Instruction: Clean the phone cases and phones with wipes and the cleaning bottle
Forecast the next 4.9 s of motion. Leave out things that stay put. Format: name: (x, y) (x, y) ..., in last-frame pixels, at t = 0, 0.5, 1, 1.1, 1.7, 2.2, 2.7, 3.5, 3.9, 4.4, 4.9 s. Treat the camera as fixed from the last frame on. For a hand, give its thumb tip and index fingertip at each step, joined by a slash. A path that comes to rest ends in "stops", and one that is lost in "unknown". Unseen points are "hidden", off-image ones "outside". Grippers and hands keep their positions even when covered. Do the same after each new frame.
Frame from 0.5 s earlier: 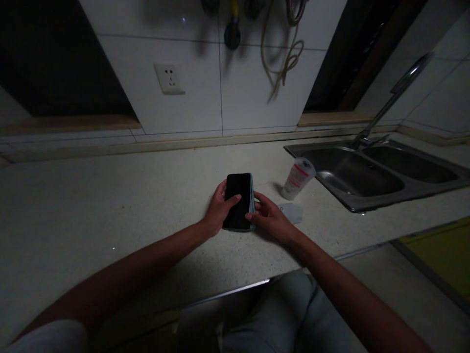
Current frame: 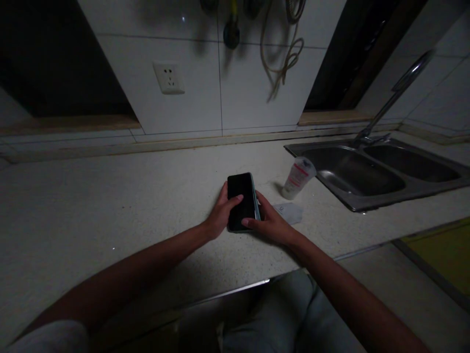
black-screen smartphone: (241, 202) (243, 201) (243, 201) (243, 201) (244, 202) (240, 195) (241, 197) (240, 201) (239, 201) (240, 204) (241, 215)
teal phone case: (243, 203) (244, 202) (245, 202) (245, 202) (244, 203) (241, 196) (242, 198) (240, 202) (239, 202) (240, 205) (241, 216)
left hand: (243, 195)/(237, 179) (236, 190)/(237, 190) (238, 190)/(236, 193) (238, 191)/(235, 194) (238, 192)/(235, 194) (233, 187)/(228, 190) (232, 186)/(230, 188) (222, 180)/(232, 182) (226, 182)/(225, 185) (234, 184)/(233, 183) (242, 192)/(240, 190)
right hand: (242, 222)/(244, 191) (246, 218)/(246, 191) (246, 219)/(247, 192) (247, 219)/(247, 192) (246, 220)/(247, 193) (244, 219)/(247, 189) (239, 224)/(247, 188) (239, 225)/(242, 192) (241, 225)/(242, 194) (244, 205)/(245, 201) (249, 200)/(254, 210)

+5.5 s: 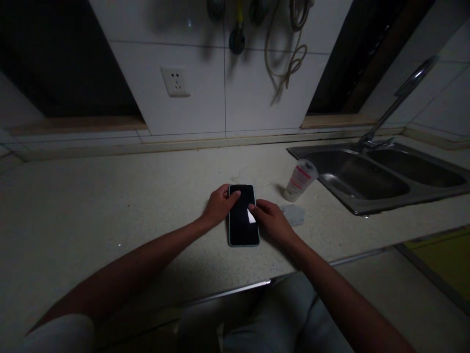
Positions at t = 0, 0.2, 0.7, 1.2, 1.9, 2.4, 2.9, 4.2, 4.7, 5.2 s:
left hand: (243, 193)/(238, 193) (240, 195)/(236, 190) (235, 196)/(228, 196) (235, 195)/(230, 192) (227, 192)/(225, 198) stops
right hand: (248, 205)/(252, 215) (247, 204)/(252, 217) (244, 204)/(245, 210) (251, 202)/(247, 202) (254, 204)/(257, 216) stops

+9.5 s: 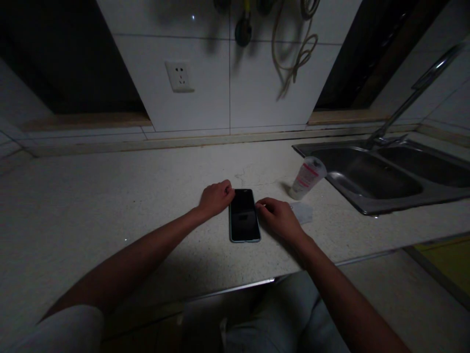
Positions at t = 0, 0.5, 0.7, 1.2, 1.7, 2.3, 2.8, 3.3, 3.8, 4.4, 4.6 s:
black-screen smartphone: (245, 215) (245, 215) (246, 213) (249, 214) (249, 213) (247, 209) (242, 209) stops
teal phone case: (245, 216) (245, 216) (246, 214) (249, 215) (249, 214) (247, 210) (242, 210) stops
left hand: (231, 190)/(229, 194) (237, 195)/(234, 193) (237, 197)/(234, 187) (241, 197)/(240, 192) (243, 198)/(239, 190) (252, 202)/(246, 189) (247, 200)/(252, 200) (237, 188)/(250, 190) (231, 182)/(251, 189) (224, 178)/(250, 191) (224, 178)/(251, 189)
right hand: (258, 205)/(254, 209) (254, 207)/(252, 209) (254, 207)/(253, 209) (252, 207)/(252, 209) (251, 207)/(252, 208) (251, 209)/(251, 197) (251, 208)/(248, 190) (253, 204)/(250, 194) stops

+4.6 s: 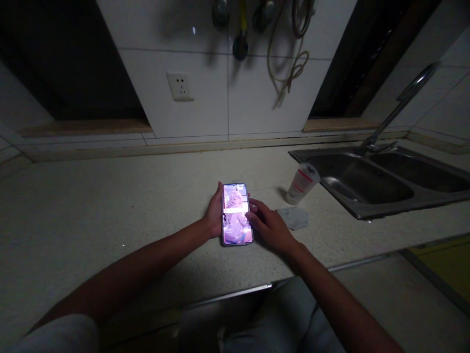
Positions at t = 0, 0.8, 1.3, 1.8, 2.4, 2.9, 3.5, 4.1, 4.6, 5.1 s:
black-screen smartphone: (236, 214) (232, 205) (229, 200) (228, 199) (230, 200) (231, 201) (230, 200) (237, 191) stops
teal phone case: (236, 215) (232, 206) (229, 201) (229, 200) (232, 201) (232, 201) (232, 200) (240, 191) stops
left hand: (223, 184)/(249, 194) (214, 181)/(236, 188) (215, 180)/(235, 186) (213, 178)/(235, 185) (216, 178)/(235, 189) (216, 179)/(235, 190) (217, 181)/(236, 192) (236, 181)/(229, 180) (249, 197)/(236, 184) (245, 204)/(238, 185)
right hand: (248, 213)/(245, 202) (247, 217)/(242, 219) (239, 211)/(243, 215) (239, 202)/(240, 214) (241, 206)/(240, 220) (241, 206)/(237, 217) (241, 207)/(234, 216) (246, 197)/(242, 204) (245, 205)/(241, 208) (243, 209)/(240, 210)

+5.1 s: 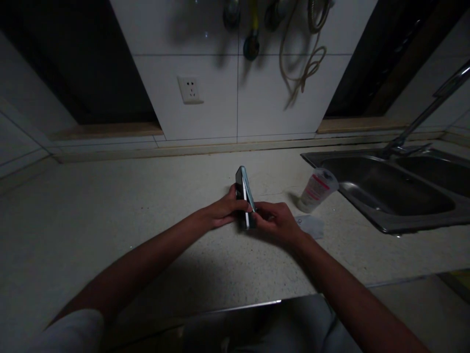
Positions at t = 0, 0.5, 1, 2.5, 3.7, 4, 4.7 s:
black-screen smartphone: (242, 198) (237, 198) (237, 198) (237, 203) stops
teal phone case: (248, 192) (239, 192) (238, 191) (237, 198) stops
left hand: (252, 210)/(246, 189) (242, 197)/(243, 194) (241, 197)/(242, 195) (240, 207)/(240, 198) (238, 213)/(243, 188) (238, 211)/(243, 194) (236, 211)/(244, 196)
right hand: (250, 216)/(247, 216) (246, 218)/(242, 206) (249, 212)/(243, 206) (257, 215)/(246, 205) (260, 218)/(250, 207) (257, 216)/(253, 212) (260, 217)/(255, 209)

